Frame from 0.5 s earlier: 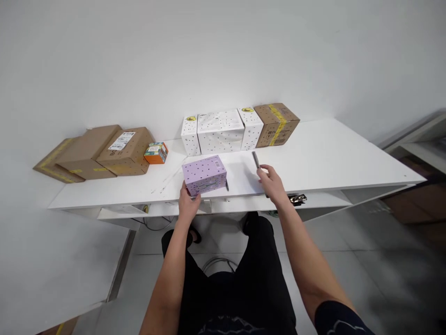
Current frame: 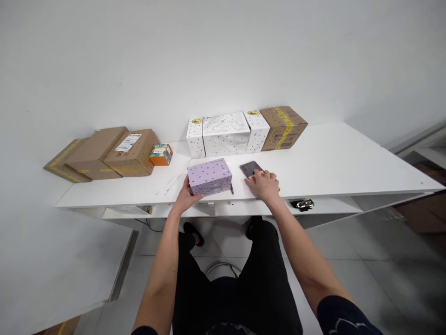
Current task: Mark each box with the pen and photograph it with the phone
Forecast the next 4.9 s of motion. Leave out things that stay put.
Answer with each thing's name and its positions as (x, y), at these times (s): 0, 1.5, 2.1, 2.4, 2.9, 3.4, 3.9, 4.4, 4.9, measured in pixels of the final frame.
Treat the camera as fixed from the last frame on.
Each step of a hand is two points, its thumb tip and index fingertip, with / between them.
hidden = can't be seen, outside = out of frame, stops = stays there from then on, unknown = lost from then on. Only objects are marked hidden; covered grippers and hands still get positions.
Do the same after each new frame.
purple dotted box: (210, 177) hidden (312, 136) stops
black pen: (231, 187) (231, 187) (231, 179) (234, 174) (260, 178) (234, 179) (231, 183) (234, 185) (236, 184)
small orange patterned box: (161, 154) (164, 152) (201, 182) (205, 185) (209, 184) (204, 183) stops
left hand: (204, 195)/(191, 174) (174, 161)/(162, 154) (200, 196)/(186, 175) (209, 198)/(190, 173) (213, 196)/(196, 173) (209, 193)/(190, 175) (210, 190)/(190, 171) (207, 197)/(190, 179) (206, 201)/(206, 183)

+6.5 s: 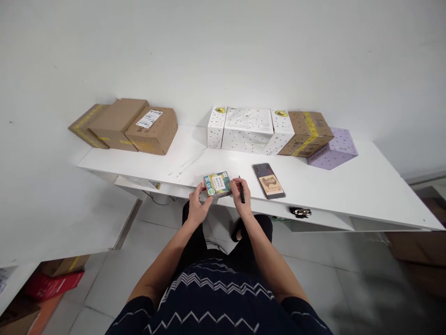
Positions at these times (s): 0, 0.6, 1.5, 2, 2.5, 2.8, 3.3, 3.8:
black pen: (241, 190) (240, 186) (243, 179) (245, 171) (232, 168) (231, 168) (254, 166) (238, 172)
small orange patterned box: (217, 184) (213, 176) (223, 176) (220, 176) (220, 176) (219, 176) (222, 175) (223, 175)
left hand: (210, 197)/(202, 182) (206, 193)/(195, 178) (219, 200)/(214, 182) (224, 191)/(218, 179) (221, 189)/(219, 179) stops
right hand: (231, 181)/(233, 181) (228, 182)/(230, 176) (237, 175)/(238, 171) (227, 168)/(226, 168) (221, 171)/(221, 176) (220, 171)/(220, 176) (239, 165)/(235, 171) (239, 178)/(244, 177)

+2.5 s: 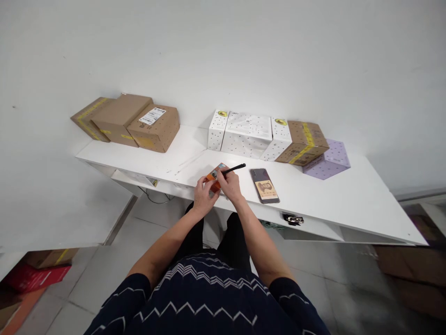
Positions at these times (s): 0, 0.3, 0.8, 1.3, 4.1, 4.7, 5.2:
smartphone: (264, 185) (264, 185) (264, 185) (264, 185) (235, 195) (255, 180) (262, 181)
black pen: (230, 170) (229, 170) (252, 170) (235, 175) hidden (238, 175) (238, 175)
small orange patterned box: (217, 177) (217, 177) (219, 176) (220, 176) (215, 178) (220, 177) (237, 192)
left hand: (218, 190)/(216, 180) (218, 190)/(215, 181) (217, 190)/(214, 180) (217, 188)/(214, 178) (218, 188)/(213, 180) (216, 189)/(212, 177) (227, 196)/(228, 182)
right hand: (219, 171)/(218, 176) (218, 172)/(218, 177) (236, 167)/(232, 173) (236, 180)/(241, 180) (245, 187)/(226, 183) (249, 182)/(256, 174) (248, 199)/(245, 175)

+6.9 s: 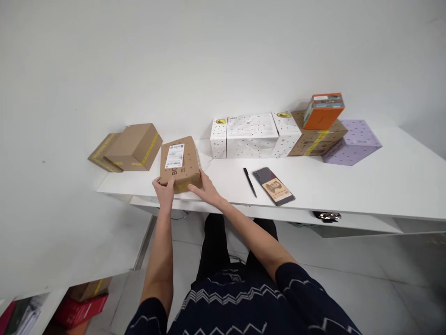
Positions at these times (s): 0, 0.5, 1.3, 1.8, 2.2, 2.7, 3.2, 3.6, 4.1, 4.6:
black pen: (249, 182) (250, 182) (262, 194) (258, 194) (257, 192) (251, 195) (263, 192) (263, 190) (276, 180) (236, 168)
brown BOPP cardboard box with shipping label: (180, 165) (213, 177) (226, 175) (221, 177) (211, 177) (210, 175) (213, 173) (215, 178) (221, 174) (221, 173)
left hand: (172, 178)/(161, 177) (203, 196)/(193, 185) (214, 199)/(215, 195) (194, 180)/(189, 170) (182, 184)/(175, 174) (191, 196)/(188, 189) (190, 194)/(184, 184) (195, 196)/(185, 184) (209, 197)/(193, 182) (212, 198)/(206, 188)

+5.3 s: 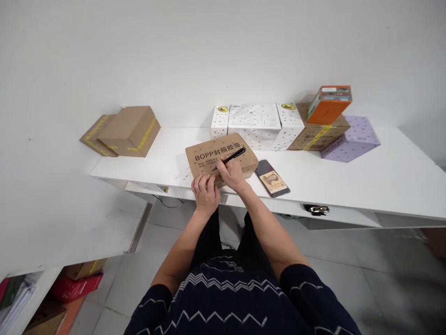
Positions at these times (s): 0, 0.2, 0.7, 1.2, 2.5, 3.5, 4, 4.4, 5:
smartphone: (272, 178) (272, 178) (272, 178) (272, 178) (287, 181) (213, 200) (213, 200) (222, 197) (294, 177)
black pen: (229, 158) (227, 159) (231, 158) (259, 178) (250, 186) stops
right hand: (216, 159)/(220, 169) (215, 160)/(219, 168) (218, 159)/(221, 168) (254, 180)/(259, 184) (305, 174)/(276, 169) (222, 188)/(201, 190) (222, 188)/(200, 189) (226, 188)/(206, 186) (286, 180)/(293, 173)

